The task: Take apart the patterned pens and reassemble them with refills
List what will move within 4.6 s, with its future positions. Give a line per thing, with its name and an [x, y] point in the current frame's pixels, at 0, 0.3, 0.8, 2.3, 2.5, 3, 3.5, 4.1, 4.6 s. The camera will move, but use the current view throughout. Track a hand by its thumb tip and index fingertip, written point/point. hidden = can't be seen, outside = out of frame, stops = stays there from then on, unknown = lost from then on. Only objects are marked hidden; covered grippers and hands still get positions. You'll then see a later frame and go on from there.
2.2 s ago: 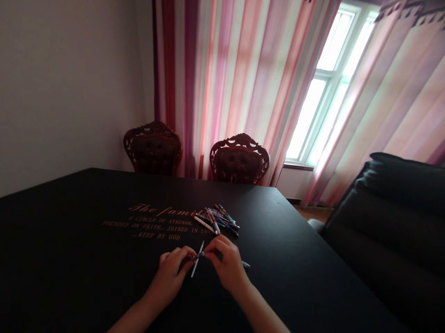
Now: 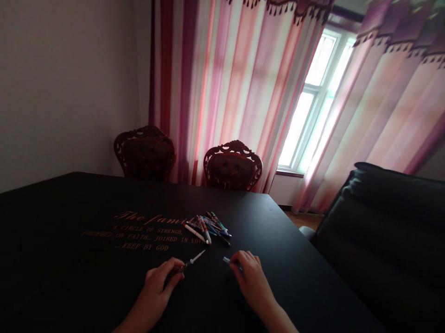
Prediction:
patterned pen barrel with yellow top: [185, 266] [189, 277] [188, 279] [194, 286] [194, 285] [195, 285] [194, 284] [191, 280] [191, 275]
white pen refill: [198, 256] [206, 270] [208, 273] hidden hidden hidden hidden hidden hidden
gray pen grip section: [229, 262] [229, 259] [225, 267] [213, 282] [213, 281] [210, 283] [210, 283] [212, 278] [217, 276]
left hand: [182, 274]/[185, 272] [187, 281]/[190, 281] [187, 283]/[191, 284] [191, 291]/[196, 288] [190, 290]/[196, 288] [190, 287]/[195, 288] [190, 286]/[195, 285] [190, 283]/[191, 264] [176, 268]/[185, 268]
right hand: [233, 267]/[231, 269] [235, 261]/[232, 258] [231, 267]/[226, 267] [218, 274]/[221, 293] [216, 279]/[218, 282] [215, 283]/[217, 289] [213, 282]/[217, 299] [216, 278]/[217, 286] [217, 277]/[218, 282]

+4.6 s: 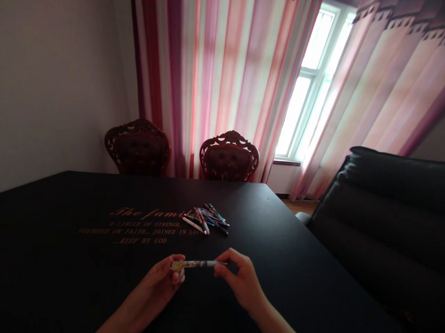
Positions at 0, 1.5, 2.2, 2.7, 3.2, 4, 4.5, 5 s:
patterned pen barrel with yellow top: [191, 265] [321, 301] [323, 305] [320, 295] [320, 295] [318, 299] [317, 298] [315, 296]
gray pen grip section: [214, 264] [344, 331] outside [343, 332] [341, 329] [337, 327] [331, 323] hidden
left hand: [174, 259]/[183, 258] [187, 265]/[187, 261] [188, 265]/[189, 264] [200, 298]/[207, 267] [203, 298]/[209, 265] [209, 288]/[215, 255] unknown
right hand: [215, 265]/[216, 270] outside outside [339, 307]/[344, 290] [345, 326]/[335, 306] [341, 330]/[336, 331] [331, 325]/[332, 326] [286, 292]/[285, 283]

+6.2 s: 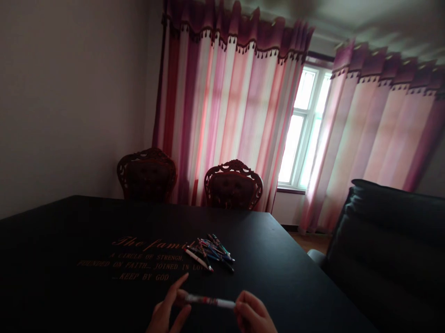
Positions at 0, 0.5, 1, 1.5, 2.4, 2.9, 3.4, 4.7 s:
red patterned pen barrel: [199, 300] [203, 309] [207, 320] [208, 318] [207, 314] [206, 316] [206, 319] [191, 304]
white pen grip section: [226, 304] [231, 312] [236, 321] [236, 318] [235, 313] [234, 315] [234, 318] [250, 307]

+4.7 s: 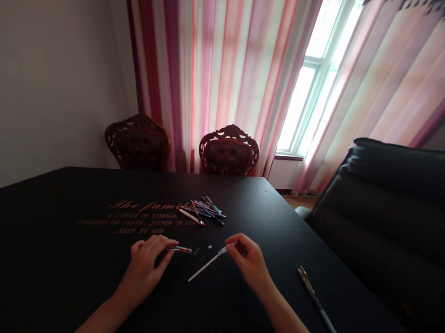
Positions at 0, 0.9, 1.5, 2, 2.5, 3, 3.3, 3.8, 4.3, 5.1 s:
red patterned pen barrel: [181, 249] [184, 252] [181, 253] [174, 246] [173, 241] [177, 247] [178, 257] [169, 240] [155, 235] [155, 233]
white pen grip section: [225, 250] [223, 254] [215, 266] [196, 271] [207, 254] stops
white pen refill: [203, 268] [192, 266] [192, 266] [192, 266] [186, 265] [198, 247] [195, 254] [175, 259] [148, 266] [178, 269]
left hand: [173, 253]/[177, 245] [180, 267]/[182, 265] [174, 256]/[178, 254] [171, 250]/[175, 246] [167, 244]/[174, 240] [173, 246]/[180, 247] [183, 258]/[185, 258] [171, 241]/[177, 248] [163, 236]/[166, 239] [159, 236]/[164, 231]
right hand: [228, 245]/[227, 245] [234, 251]/[233, 249] [233, 263]/[226, 264] [221, 252]/[217, 251] [198, 262]/[195, 264] [211, 248]/[208, 252] [201, 251]/[200, 249] [203, 251]/[194, 246] [174, 271]/[176, 273] [206, 255]/[204, 256]

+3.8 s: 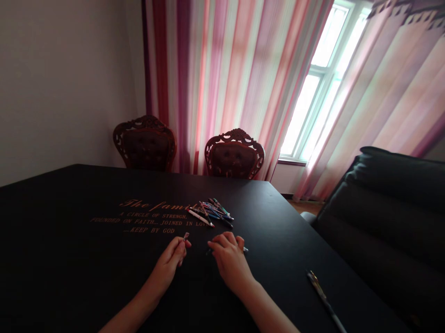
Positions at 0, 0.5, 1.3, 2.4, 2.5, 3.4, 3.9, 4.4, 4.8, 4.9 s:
red patterned pen barrel: [184, 240] [172, 234] [170, 233] [198, 257] [199, 258] [190, 243] [198, 253] stops
white pen refill: [197, 258] [176, 263] [209, 266] stops
small white pen part: [220, 248] [220, 248] hidden hidden hidden [221, 249] [212, 249] [204, 253] hidden hidden
small gray pen part: [209, 252] [209, 252] [209, 252] [212, 242] [208, 249] hidden hidden hidden hidden hidden
left hand: [187, 241]/[191, 248] [179, 236]/[181, 239] [173, 236]/[178, 230] [198, 257]/[201, 259] [198, 258]/[202, 260] [191, 245]/[195, 245] [200, 255]/[201, 257] [204, 262]/[205, 265] stops
right hand: [215, 252]/[207, 247] [190, 270]/[192, 272] [219, 256]/[217, 257] [218, 245]/[213, 243] [215, 248]/[211, 249] [225, 246]/[221, 245] [214, 249]/[214, 249] [210, 254]/[206, 255] [208, 255]/[206, 256] [209, 254]/[206, 252]

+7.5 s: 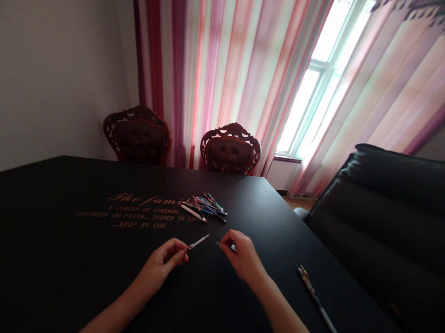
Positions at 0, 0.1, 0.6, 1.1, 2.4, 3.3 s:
red patterned pen barrel: [186, 249] [186, 251] [187, 254] [187, 253] [186, 253] [191, 259]
white pen grip section: [233, 247] hidden hidden hidden [223, 239] [205, 253]
small metal pen spring: [218, 243] [221, 234] [213, 242] [214, 241] hidden hidden
left hand: [188, 251]/[188, 252] [189, 252]/[189, 254] [190, 256]/[190, 259] [189, 253]/[190, 256] [188, 253]/[188, 256] [192, 259]/[192, 264]
right hand: [224, 246]/[220, 246] [225, 239]/[220, 236] [216, 239]/[216, 240] [213, 242]/[215, 242] [228, 239]/[226, 239] [209, 253]/[211, 253]

